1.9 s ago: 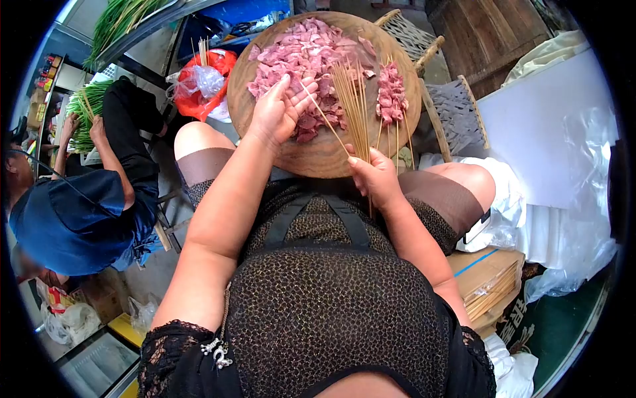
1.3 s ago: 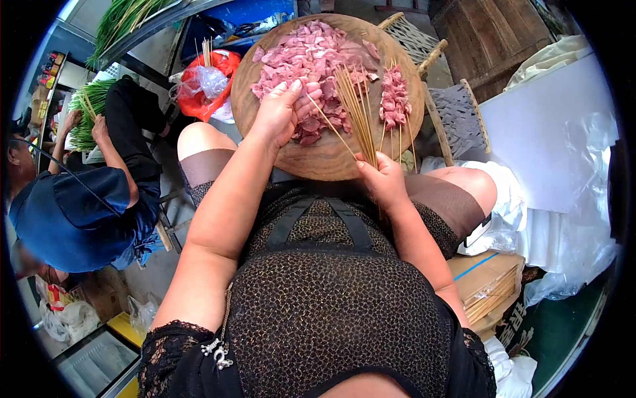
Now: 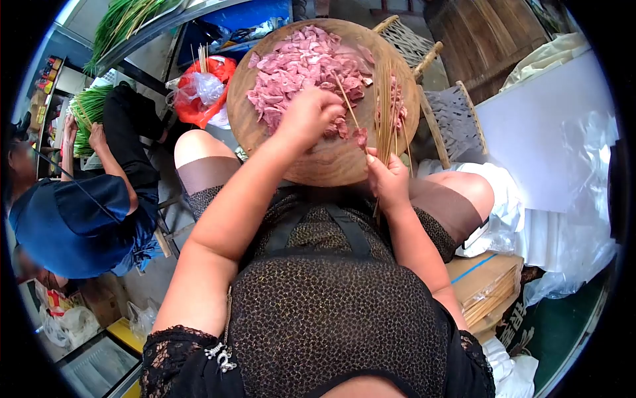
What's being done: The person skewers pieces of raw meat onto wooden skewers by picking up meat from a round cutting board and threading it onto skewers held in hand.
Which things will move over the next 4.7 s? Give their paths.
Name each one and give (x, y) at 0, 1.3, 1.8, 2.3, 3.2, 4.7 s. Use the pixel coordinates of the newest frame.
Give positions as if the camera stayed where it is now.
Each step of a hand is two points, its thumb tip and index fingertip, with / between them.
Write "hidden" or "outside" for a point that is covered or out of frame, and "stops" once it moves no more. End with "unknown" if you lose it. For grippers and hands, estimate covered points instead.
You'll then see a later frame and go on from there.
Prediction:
bundle of wooden skewers: (384, 134) (382, 141) (378, 139) (373, 139) (352, 134) (360, 142)
single wooden skewer: (352, 114) (359, 119) (365, 116) (359, 122) (327, 121) (326, 140)
piece of raw meat: (361, 137) (362, 134) (366, 133) (360, 134) (338, 143) (341, 159)
piece of raw meat: hidden (338, 118) (357, 148) (353, 145) (294, 104) (300, 108)
left hand: (342, 112)/(338, 105) (332, 119)/(337, 115) (354, 153)/(354, 152) (349, 143)/(352, 144) (287, 99)/(297, 96) (298, 104)/(302, 99)
right hand: (370, 158)/(368, 152) (369, 156)/(365, 150) (362, 155)/(361, 159) (356, 157)/(353, 150) (350, 158)/(348, 167) (353, 172)/(352, 169)

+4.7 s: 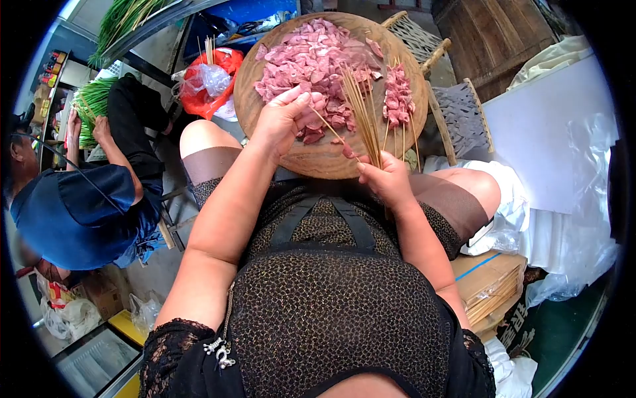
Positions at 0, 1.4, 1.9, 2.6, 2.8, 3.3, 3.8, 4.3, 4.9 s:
bundle of wooden skewers: (369, 134) (375, 131) (376, 132) (377, 131) (376, 133) (400, 131) (389, 131) (380, 132) (367, 133)
single wooden skewer: (334, 131) (338, 122) (343, 121) (342, 115) (343, 114) (375, 111) (355, 108) (341, 111) (328, 119)
piece of raw meat: (349, 151) (353, 146) (353, 142) (349, 130) (349, 129) (376, 119) (360, 124) (350, 128) (339, 136)
piece of raw meat: (309, 99) (318, 94) (333, 102) (343, 117) (344, 118) (374, 105) (356, 112) (344, 116) (331, 124)
piece of raw meat: hidden hidden hidden hidden hidden hidden (314, 125) (303, 83) (298, 75)
left hand: (307, 95)/(311, 90) (307, 87)/(319, 83) (325, 93)/(336, 89) (341, 105)/(349, 104) (343, 108)/(353, 108) (323, 132)/(324, 125) (306, 130)/(315, 123) (307, 84)/(310, 83) (298, 82)/(302, 67)
right hand: (361, 164)/(360, 161) (364, 160)/(364, 157) (363, 158)/(363, 155) (367, 152)/(362, 149) (366, 151)/(362, 148) (387, 145)/(384, 141) (376, 150)/(373, 147) (369, 155)/(367, 152) (360, 161)/(358, 157)

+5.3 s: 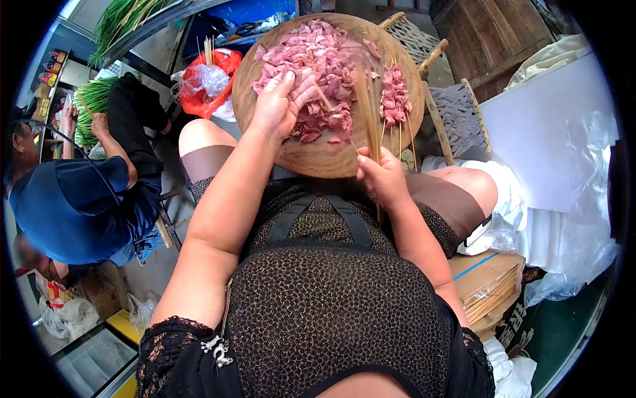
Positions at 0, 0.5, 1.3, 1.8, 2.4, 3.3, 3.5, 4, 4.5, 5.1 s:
bundle of wooden skewers: (373, 131) (383, 126) (379, 126) (357, 130) (359, 131) (373, 129) (384, 126) (382, 128) (363, 131) (364, 131)
single wooden skewer: (335, 116) (366, 107) (360, 106) (320, 120) (323, 123) (338, 116) (352, 105) (346, 105) (324, 120) (327, 120)
piece of raw meat: (344, 127) (367, 118) (362, 117) (332, 135) (334, 138) (345, 128) (357, 121) (354, 123) (337, 137) (339, 135)
piece of raw meat: (337, 116) (365, 107) (360, 104) (323, 125) (326, 128) hidden hidden hidden hidden hidden
piece of raw meat: (299, 79) (368, 135) (316, 105) (286, 90) (295, 88) (334, 105) (350, 98) (344, 98) (321, 115) (323, 114)
piece of raw meat: hidden hidden hidden hidden hidden hidden hidden (312, 83) (286, 77) (289, 75)
left hand: (290, 74)/(299, 71) (357, 133)/(363, 131) (357, 145)/(360, 145) (282, 86)/(292, 86) (284, 82)/(292, 82) (328, 104)/(337, 104) (315, 94)/(307, 88) (317, 98)/(318, 87) (287, 74)/(292, 71) (293, 77)/(298, 75)
right hand: (361, 157)/(360, 152) (366, 142)/(363, 137) (363, 144)/(363, 146) (351, 155)/(350, 155) (354, 157)/(353, 157) (359, 150)/(357, 150) (371, 143)/(368, 141) (369, 146)/(366, 144) (356, 156)/(354, 155) (357, 155)/(356, 155)

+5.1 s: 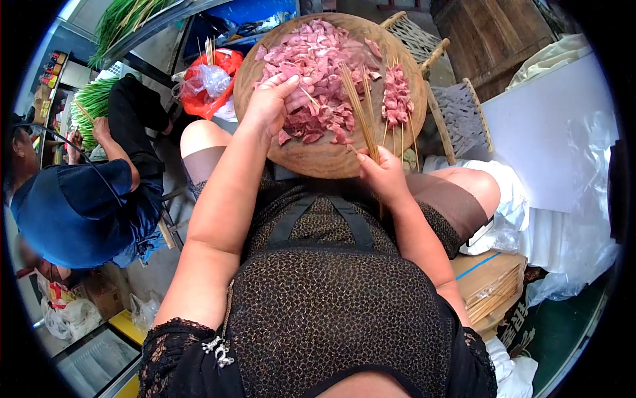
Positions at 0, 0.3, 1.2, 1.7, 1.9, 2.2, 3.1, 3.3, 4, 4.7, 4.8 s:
bundle of wooden skewers: (367, 131) (370, 132) (371, 132) (374, 132) (374, 132) (372, 129) (364, 128) (373, 128) (378, 128) (384, 129) (397, 130)
single wooden skewer: (329, 120) (332, 120) (334, 119) (338, 120) (341, 120) (342, 118) (337, 120) (347, 117) (357, 121) (360, 117) (375, 110)
piece of raw meat: (341, 135) (343, 136) (346, 135) (347, 135) (347, 135) (347, 129) hidden hidden hidden (363, 126) hidden
piece of raw meat: (291, 76) (297, 77) (306, 79) (315, 80) (321, 81) (325, 80) (321, 70) (325, 75) (347, 99) (354, 99) hidden
left hand: (295, 77)/(300, 75) (302, 79)/(307, 77) (301, 75)/(312, 72) (315, 81)/(323, 78) (320, 83)/(328, 79) (324, 84)/(330, 79) (325, 78)/(334, 78) (327, 74)/(343, 76) (357, 109)/(362, 103) (353, 100)/(362, 100) (353, 98)/(359, 95)
right hand: (360, 156)/(358, 156) (360, 156)/(359, 156) (361, 156)/(361, 156) (363, 157)/(361, 157) (363, 157)/(361, 157) (363, 150)/(358, 149) (355, 154)/(350, 151) (362, 148)/(359, 145) (366, 149)/(362, 147) (372, 148)/(368, 144) (382, 144)/(379, 140)

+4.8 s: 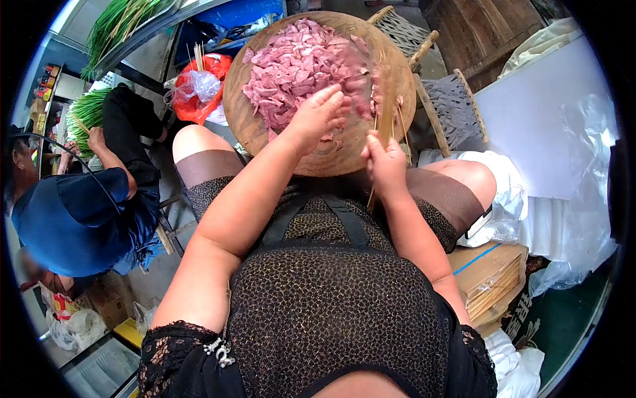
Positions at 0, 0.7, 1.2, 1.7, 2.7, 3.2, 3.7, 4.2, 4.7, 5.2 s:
bundle of wooden skewers: (385, 123) (413, 123) (408, 144) (370, 135) (353, 130) (366, 131) (363, 131) (364, 127) (372, 125) (411, 117)
single wooden skewer: (362, 105) (386, 105) (389, 107) (389, 107) (389, 107) (389, 107) (389, 107) (389, 107) (389, 107) hidden
single wooden skewer: hidden hidden hidden hidden (319, 120) (324, 129) (324, 125) (324, 118) (338, 110) hidden
piece of raw meat: hidden hidden (322, 109) (297, 95) (274, 85) (291, 95) (295, 88) (299, 83) (341, 107) hidden
left hand: (338, 95)/(345, 91) (329, 125)/(324, 116) (321, 108)/(320, 104) (288, 91)/(299, 88) (274, 85)/(272, 72) (283, 91)/(285, 79) (294, 87)/(305, 83) (293, 81)/(308, 79) (333, 103)/(342, 101) (363, 71)/(362, 36)
right hand: (370, 139)/(367, 135) (399, 138)/(398, 129) (391, 162)/(384, 155) (368, 164)/(362, 166) (347, 162)/(349, 156) (353, 161)/(358, 152) (354, 158)/(352, 152) (353, 155)/(351, 152) (357, 151)/(355, 147) (390, 132)/(390, 129)

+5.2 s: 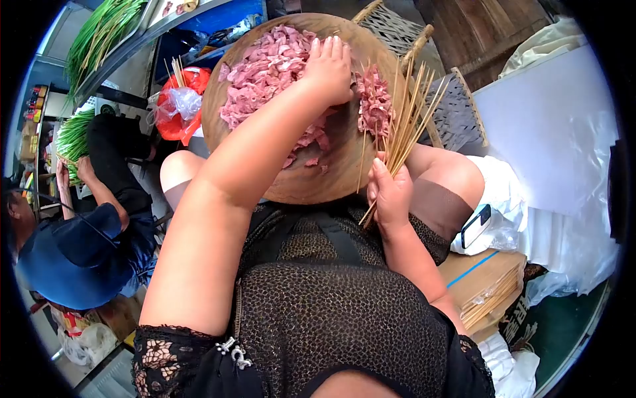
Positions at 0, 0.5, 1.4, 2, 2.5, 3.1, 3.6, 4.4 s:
bundle of wooden skewers: (402, 142) (403, 136) (391, 143) (390, 148) (398, 150) (399, 149) (393, 153) (365, 153)
left hand: (348, 84)/(346, 44) (349, 73)/(348, 59) (336, 124)/(333, 102) (323, 154)/(321, 132) (334, 155)/(330, 141) (333, 128)/(334, 120) (284, 114)/(294, 107) (265, 124)/(262, 116)
right hand: (378, 161)/(378, 155) (380, 155)/(380, 150) (370, 164)/(370, 159) (369, 168)/(368, 163) (376, 167)/(376, 162) (376, 164)/(378, 158) (372, 170)/(371, 164) (350, 174)/(348, 167)

